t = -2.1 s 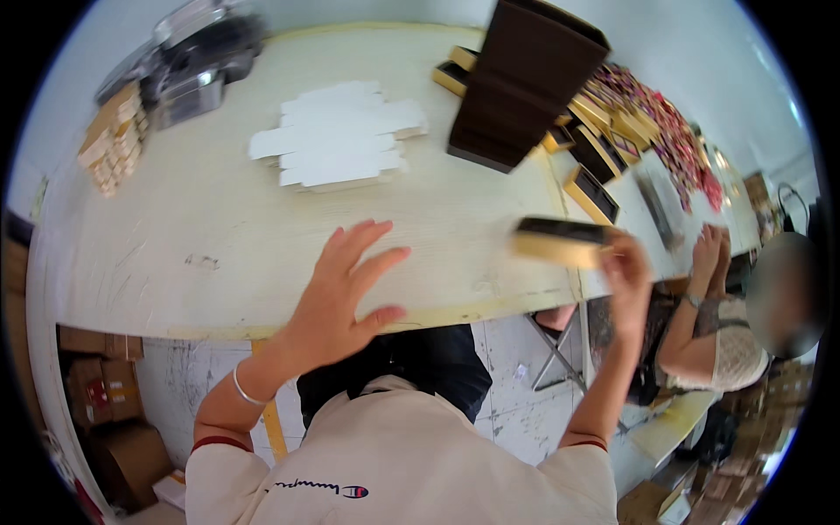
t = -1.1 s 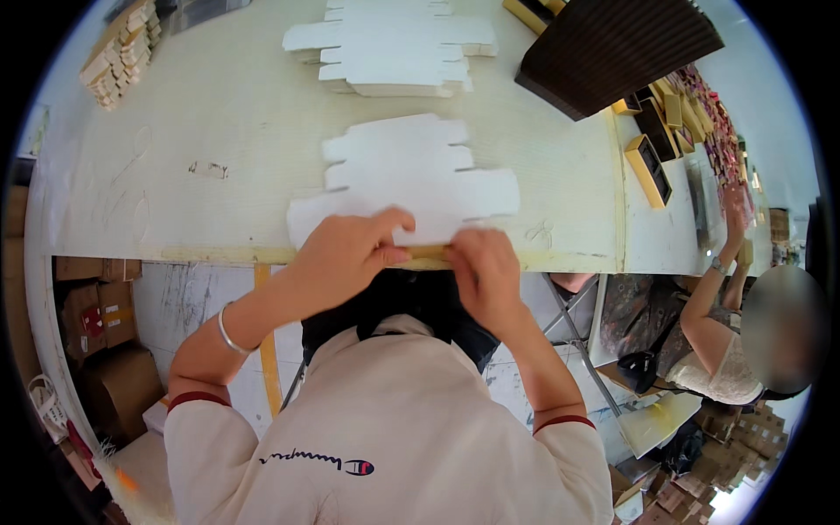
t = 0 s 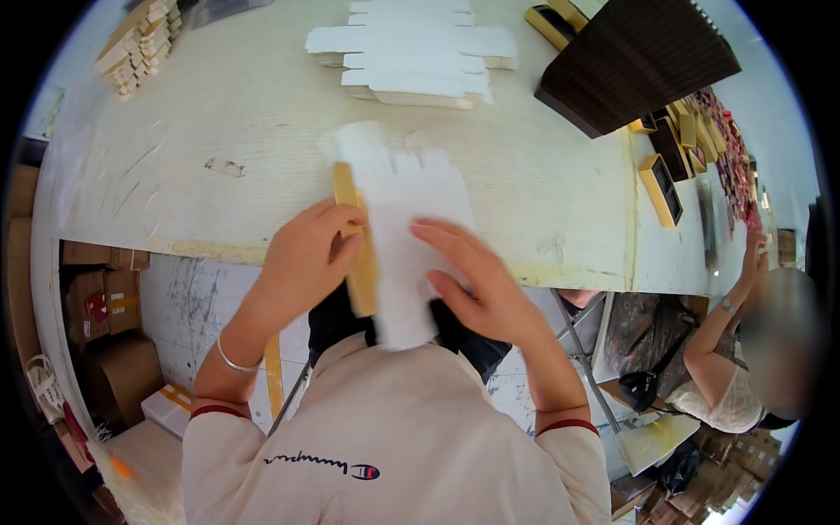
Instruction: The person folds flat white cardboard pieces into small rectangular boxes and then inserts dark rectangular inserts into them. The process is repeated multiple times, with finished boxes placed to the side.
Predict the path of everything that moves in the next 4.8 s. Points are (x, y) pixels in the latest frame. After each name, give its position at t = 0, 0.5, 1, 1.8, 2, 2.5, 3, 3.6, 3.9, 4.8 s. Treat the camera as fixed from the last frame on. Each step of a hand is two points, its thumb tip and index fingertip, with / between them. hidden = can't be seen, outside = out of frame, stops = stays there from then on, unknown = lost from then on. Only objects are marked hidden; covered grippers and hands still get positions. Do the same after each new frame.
white and gold folding cardboard box: (400, 230) (411, 232) (405, 234) (418, 228) (420, 226) (421, 209) (425, 198) (427, 199) (434, 213) (401, 204)
left hand: (359, 239)/(359, 225) (385, 203)/(396, 210) (380, 233)/(389, 229) (368, 293)/(406, 236) (369, 286)/(394, 258) (418, 273)/(408, 259) (414, 264)/(419, 231) (406, 265)/(402, 255) (396, 263)/(392, 238) (409, 273)/(406, 262)
right hand: (428, 282)/(413, 234) (431, 267)/(433, 258) (414, 282)/(407, 264) (432, 285)/(433, 251) (428, 283)/(440, 259) (436, 287)/(428, 261) (427, 269)/(428, 257) (428, 273)/(420, 255) (477, 234)/(470, 214) (431, 266)/(431, 256)

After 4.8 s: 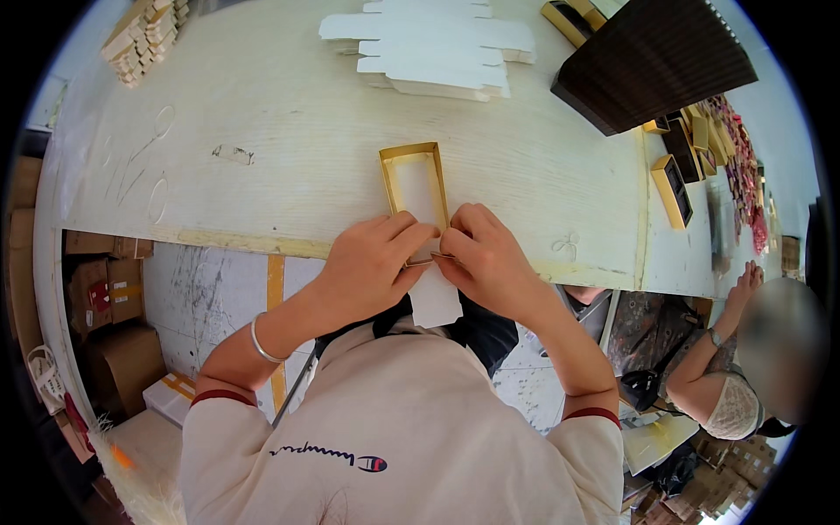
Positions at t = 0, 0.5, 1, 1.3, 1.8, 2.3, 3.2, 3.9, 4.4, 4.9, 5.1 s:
white and gold folding cardboard box: (417, 197) (426, 206) (424, 199) (424, 197) (423, 206) (413, 220) (431, 219) (436, 219) (443, 219) (450, 220) (444, 216)
dark brown plastic insert: hidden hidden hidden hidden hidden hidden hidden (685, 5) (687, 10) (581, 196) (497, 248)
left hand: (420, 266)/(418, 255) (415, 275)/(430, 246) (417, 256)/(415, 233) (424, 256)/(423, 238) (412, 268)/(408, 262) (391, 253)/(429, 194) (392, 256)/(390, 190) (401, 252)/(395, 187) unknown
right hand: (443, 259)/(443, 249) (453, 278)/(440, 266) (435, 265)/(429, 241) (432, 268)/(431, 237) (444, 278)/(438, 265) (433, 285)/(454, 264) (614, 180)/(620, 166) (726, 50)/(724, 54) (723, 59)/(725, 58) (660, 198)/(642, 180) (522, 213)/(516, 225)

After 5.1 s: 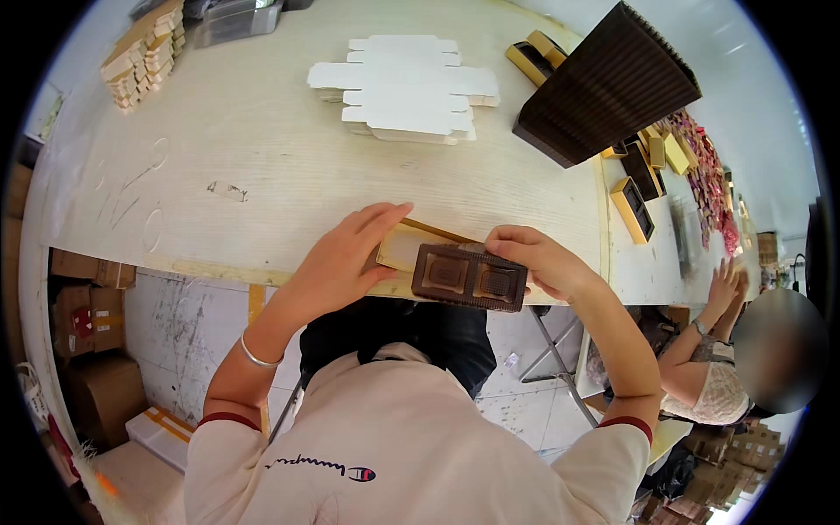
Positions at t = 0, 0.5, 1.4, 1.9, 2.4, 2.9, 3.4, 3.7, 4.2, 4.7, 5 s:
white and gold folding cardboard box: (420, 249) (436, 243) (405, 243) (645, 198) stops
dark brown plastic insert: (470, 277) (436, 235) (407, 233) (652, 194) stops
white and gold folding cardboard box: (403, 81) (403, 81) (403, 81) (403, 81) (402, 79) (429, 158) (402, 226) (398, 240) (405, 251) (404, 265) (403, 260)
left hand: (390, 274)/(408, 209) (388, 264)/(419, 212) (419, 282)/(430, 206) (389, 153)/(394, 108) (385, 125)/(386, 122) (385, 208)/(387, 204) (393, 265)/(397, 251) (390, 304)/(395, 285) (382, 278)/(371, 262) (375, 244)/(380, 247) (378, 247)/(380, 247)
right hand: (490, 243)/(485, 254) (455, 225)/(464, 214) (410, 313)/(434, 246) (645, 232)/(658, 204) (644, 213)/(656, 191) (551, 276)/(575, 245) (437, 286)/(434, 265) (426, 303)/(428, 284) (412, 305)/(400, 265) (424, 304)/(428, 288) (414, 301)/(416, 286)

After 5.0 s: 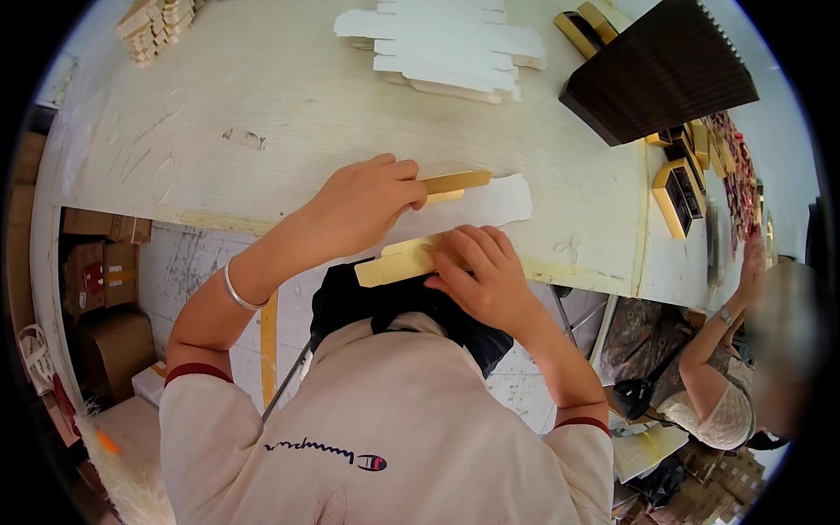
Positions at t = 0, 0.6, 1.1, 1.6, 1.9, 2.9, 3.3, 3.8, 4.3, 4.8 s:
white and gold folding cardboard box: (430, 223) (428, 211) (449, 215) (454, 197) (453, 191) (445, 167) (443, 176) (441, 187) (401, 195) (396, 177)
left hand: (404, 208)/(407, 208) (407, 240)/(399, 222) (434, 272)/(430, 225) (430, 270)/(441, 240) (444, 252)/(439, 232) (437, 206)/(436, 167) (446, 224)/(437, 210) (391, 220)/(389, 199) (384, 254)/(377, 229) (401, 228)/(403, 210)
right hand: (439, 269)/(443, 253) (446, 229)/(437, 216) (430, 288)/(438, 260) (446, 262)/(454, 257) (463, 267)/(444, 245) (454, 201)/(468, 177) (454, 225)/(452, 211) (486, 200)/(485, 192) (449, 242)/(434, 222) (423, 241)/(418, 220)

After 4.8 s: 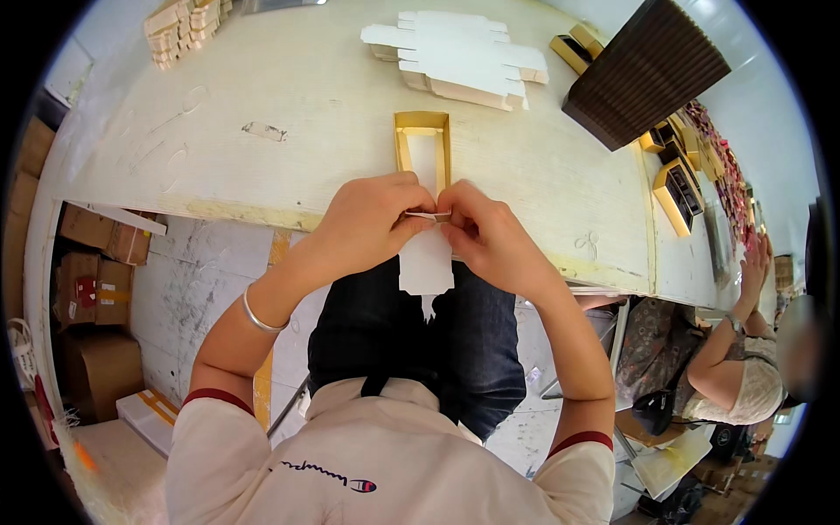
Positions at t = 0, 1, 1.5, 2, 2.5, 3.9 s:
white and gold folding cardboard box: (423, 168) (421, 156) (420, 172) (445, 179) (433, 174) (455, 200)
left hand: (424, 225)/(426, 207) (431, 205)/(430, 191) (389, 215)/(386, 209) (410, 231)/(404, 203) (391, 214)/(399, 142) (415, 231)/(450, 151)
right hand: (447, 238)/(442, 216) (442, 215)/(445, 202) (421, 231)/(416, 214) (431, 235)/(412, 198) (552, 220)/(559, 197) (511, 189)/(506, 193)

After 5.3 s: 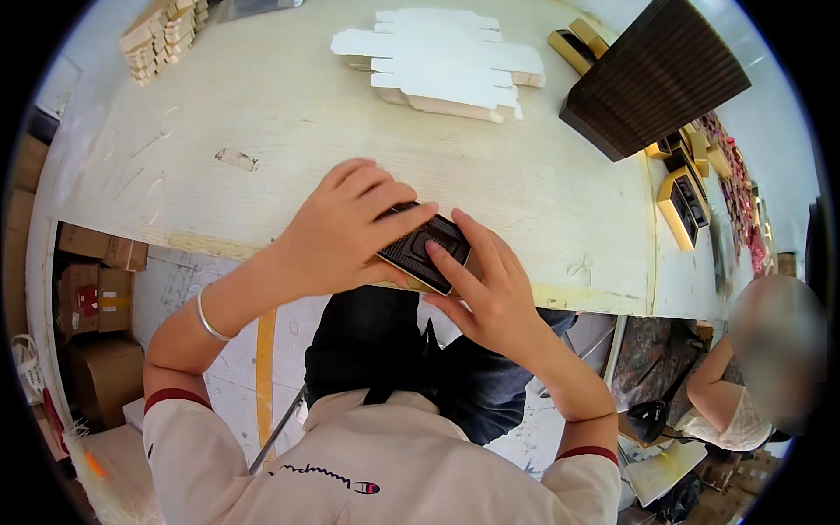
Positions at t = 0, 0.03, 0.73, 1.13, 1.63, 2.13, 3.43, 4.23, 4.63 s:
white and gold folding cardboard box: (413, 247) (414, 246) (411, 238) (412, 244) (706, 165) (697, 161) stops
dark brown plastic insert: (416, 241) (417, 241) (413, 231) (412, 238) (712, 162) (702, 160) stops
white and gold folding cardboard box: (437, 56) (437, 56) (437, 56) (437, 56) (437, 56) (436, 52) (428, 42) (443, 221) (443, 224)
left hand: (395, 285)/(429, 203) (390, 284)/(427, 196) (377, 258)/(386, 167) (372, 265)/(386, 183) (389, 272)/(397, 205) (415, 99)/(418, 88) (424, 60)/(413, 64) (422, 281)/(437, 267) (418, 279)/(423, 261)
right hand: (429, 301)/(433, 246) (430, 299)/(433, 245) (439, 285)/(442, 235) (438, 294)/(443, 240) (713, 181)/(734, 169) (546, 211)/(548, 200) (532, 217)/(537, 201) (468, 290)/(478, 262) (469, 282)/(468, 269)

